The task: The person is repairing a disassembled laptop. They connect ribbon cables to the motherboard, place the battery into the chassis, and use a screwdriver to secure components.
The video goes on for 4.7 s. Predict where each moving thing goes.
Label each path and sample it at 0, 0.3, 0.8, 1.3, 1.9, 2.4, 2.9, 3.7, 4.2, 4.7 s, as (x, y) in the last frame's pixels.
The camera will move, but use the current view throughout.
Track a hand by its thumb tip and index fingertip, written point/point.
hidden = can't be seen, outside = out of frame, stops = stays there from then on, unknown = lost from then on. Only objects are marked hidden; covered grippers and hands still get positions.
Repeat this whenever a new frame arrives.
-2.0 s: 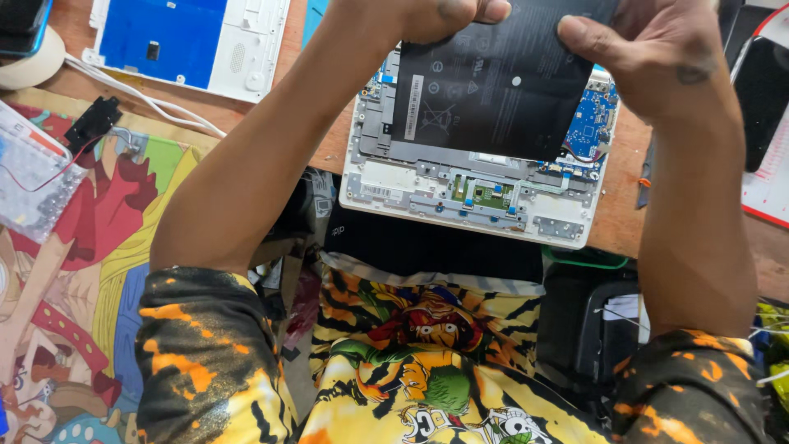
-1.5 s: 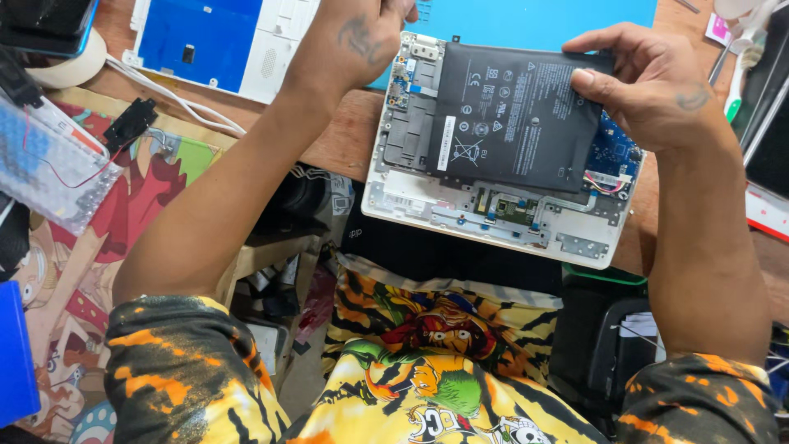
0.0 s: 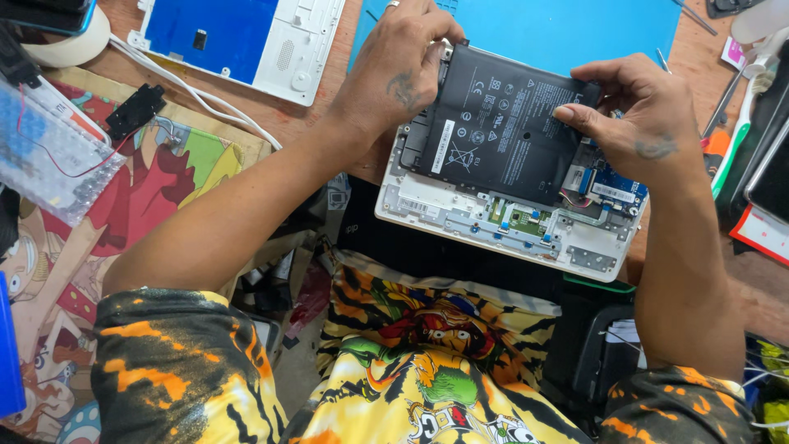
left hand: (438, 43)/(454, 42) (450, 48)/(459, 47) (474, 58)/(466, 51) (480, 55)/(471, 53) (483, 50)/(477, 49) (482, 56)/(477, 52) (481, 62)/(475, 51) (452, 55)/(454, 46) (458, 66)/(460, 57) (414, 64)/(445, 58)
right hand: (557, 116)/(582, 81) (568, 113)/(589, 81) (579, 101)/(595, 79) (585, 95)/(600, 78) (591, 90)/(603, 76) (587, 87)/(598, 76) (584, 91)/(596, 77) (581, 100)/(605, 74) (590, 104)/(603, 75) (588, 107)/(596, 84)

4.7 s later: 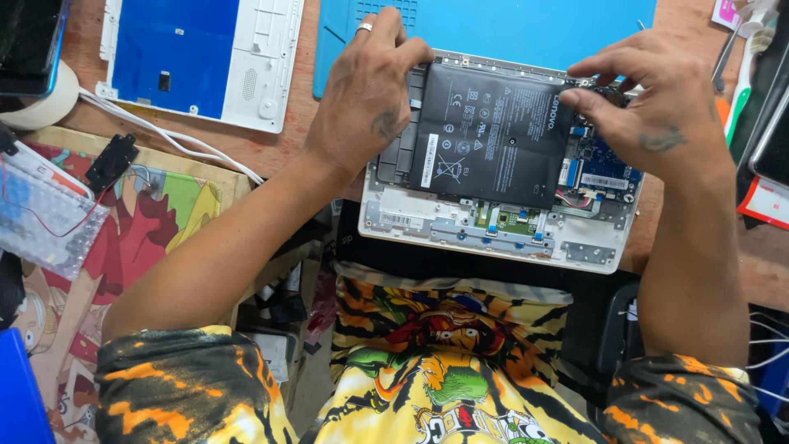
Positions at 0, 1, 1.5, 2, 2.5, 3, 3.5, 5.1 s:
black Lenovo laptop battery: (491, 137) (495, 137) (500, 137) (494, 139) (497, 136) (510, 140) (500, 136) (497, 128)
silver precision screwdriver with red cap: (642, 27) (642, 27) (642, 27) (642, 27) (642, 27) (677, 57) (667, 81) outside
left hand: (391, 75)/(421, 65) (451, 97)/(435, 67) (428, 101)/(458, 74) (438, 156)/(465, 102) (458, 154)/(470, 104) (487, 155)/(503, 100) (470, 161)/(518, 123) unknown
right hand: (574, 98)/(581, 73) (570, 112)/(581, 84) (564, 117)/(581, 90) (558, 123)/(581, 90) (558, 121)/(585, 79) (699, 43)/(689, 28) (691, 92)/(707, 74) outside

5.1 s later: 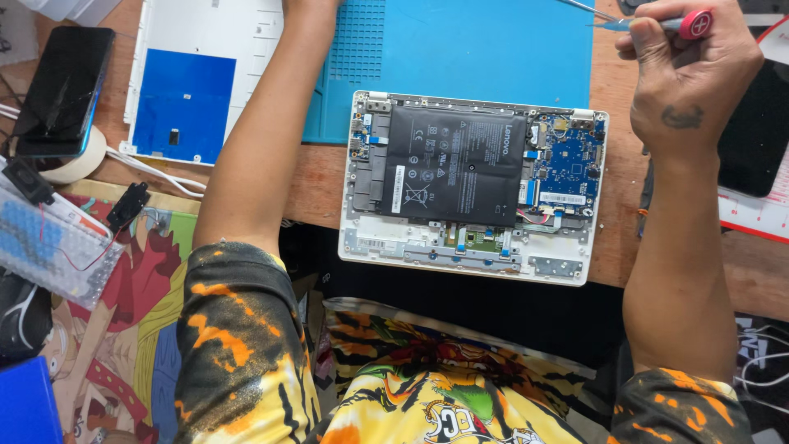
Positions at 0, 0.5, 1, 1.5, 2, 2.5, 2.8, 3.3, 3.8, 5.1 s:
silver precision screwdriver with red cap: (653, 25) (641, 22) (625, 28) (588, 47) (567, 62) (555, 84) (547, 89) (546, 93) (529, 111) (581, 91)
tiny screw: hidden hidden hidden hidden (465, 80) (465, 96) (463, 103) (465, 102) hidden hidden
right hand: (641, 27)/(644, 25) (632, 28)/(635, 24) (621, 27)/(630, 26) (591, 40)/(622, 23) (572, 58)/(600, 39) (559, 78)/(588, 58) (551, 80)/(579, 66) (547, 84)/(574, 69) (516, 110)/(552, 95) (570, 81)/(597, 60)

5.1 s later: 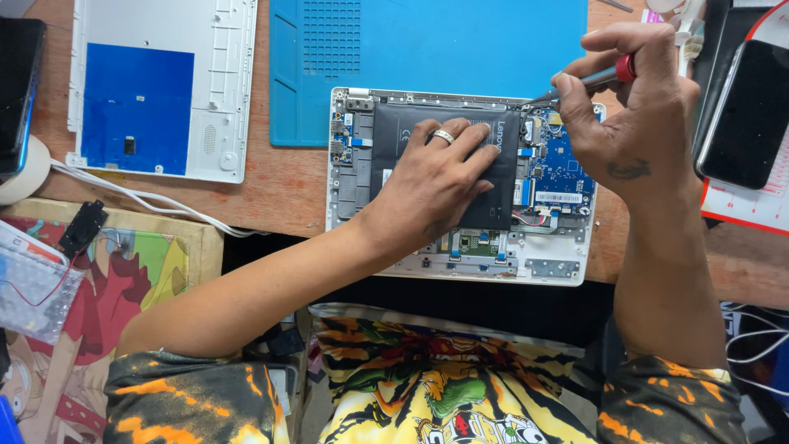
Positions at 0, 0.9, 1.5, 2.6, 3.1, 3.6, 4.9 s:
silver precision screwdriver with red cap: (582, 85) (538, 88) (556, 80) outside outside outside (485, 3)
left hand: (488, 187)/(493, 150) (485, 189)/(489, 151) (483, 188)/(486, 151) (501, 185)/(501, 154) (500, 152)/(486, 141) (497, 168)/(478, 159) (415, 37)/(412, 10)
right hand: (570, 74)/(599, 53) (514, 75)/(534, 52) (530, 77)/(547, 55) outside outside outside (481, 2)/outside

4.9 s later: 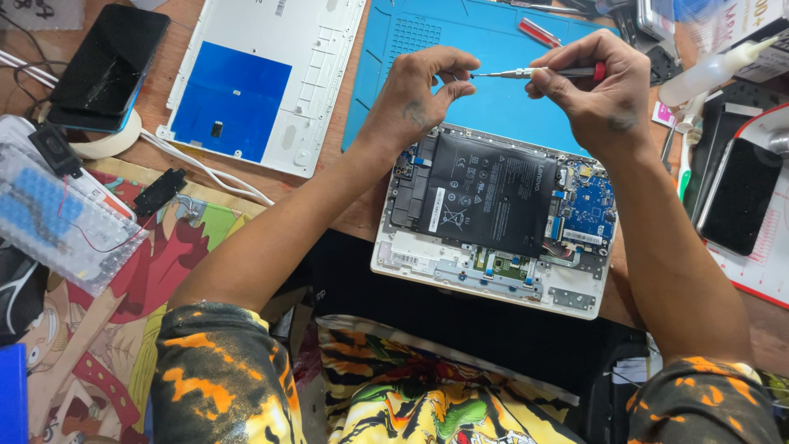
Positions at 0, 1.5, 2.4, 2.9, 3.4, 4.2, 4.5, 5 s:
silver precision screwdriver with red cap: (540, 74) (527, 98) (538, 94) (538, 94) (539, 94) (506, 124) (496, 128) (469, 113)
tiny screw: (472, 75) hidden (475, 90) (476, 91) (479, 90) (460, 127) (447, 131) hidden
left hand: (476, 87)/(478, 66) (479, 96)/(471, 100) (477, 92)/(473, 89) (481, 96)/(472, 94) (482, 94)/(474, 95) (439, 22)/(435, 24) (431, 22)/(426, 26) (421, 28)/(413, 41)
right hand: (537, 72)/(556, 70) (521, 95)/(541, 92) (531, 91)/(553, 87) (531, 92)/(552, 89) (530, 92)/(552, 89) (491, 121)/(510, 117) (485, 128)/(499, 120) (453, 106)/(466, 83)

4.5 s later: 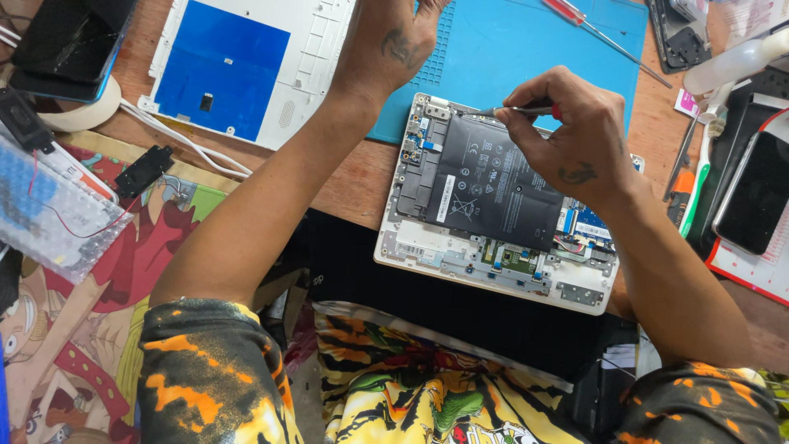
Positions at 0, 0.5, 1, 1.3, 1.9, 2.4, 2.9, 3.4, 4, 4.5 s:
silver precision screwdriver with red cap: (513, 112) (485, 94) (487, 100) (488, 99) (492, 94) (562, 78) (576, 80) (580, 78) (587, 75) (601, 83)
tiny screw: hidden hidden hidden hidden hidden hidden (499, 61) (505, 63) (516, 60) (526, 72)
left hand: outside outside/(425, 13) unknown
right hand: (500, 112)/(517, 104) (468, 87)/(483, 61) (474, 80)/(494, 76) (474, 79)/(492, 72) (472, 99)/(489, 72) (548, 72)/(576, 68) (569, 77)/(594, 76) (573, 77)/(600, 76) (582, 73)/(608, 75) (582, 78)/(621, 68)

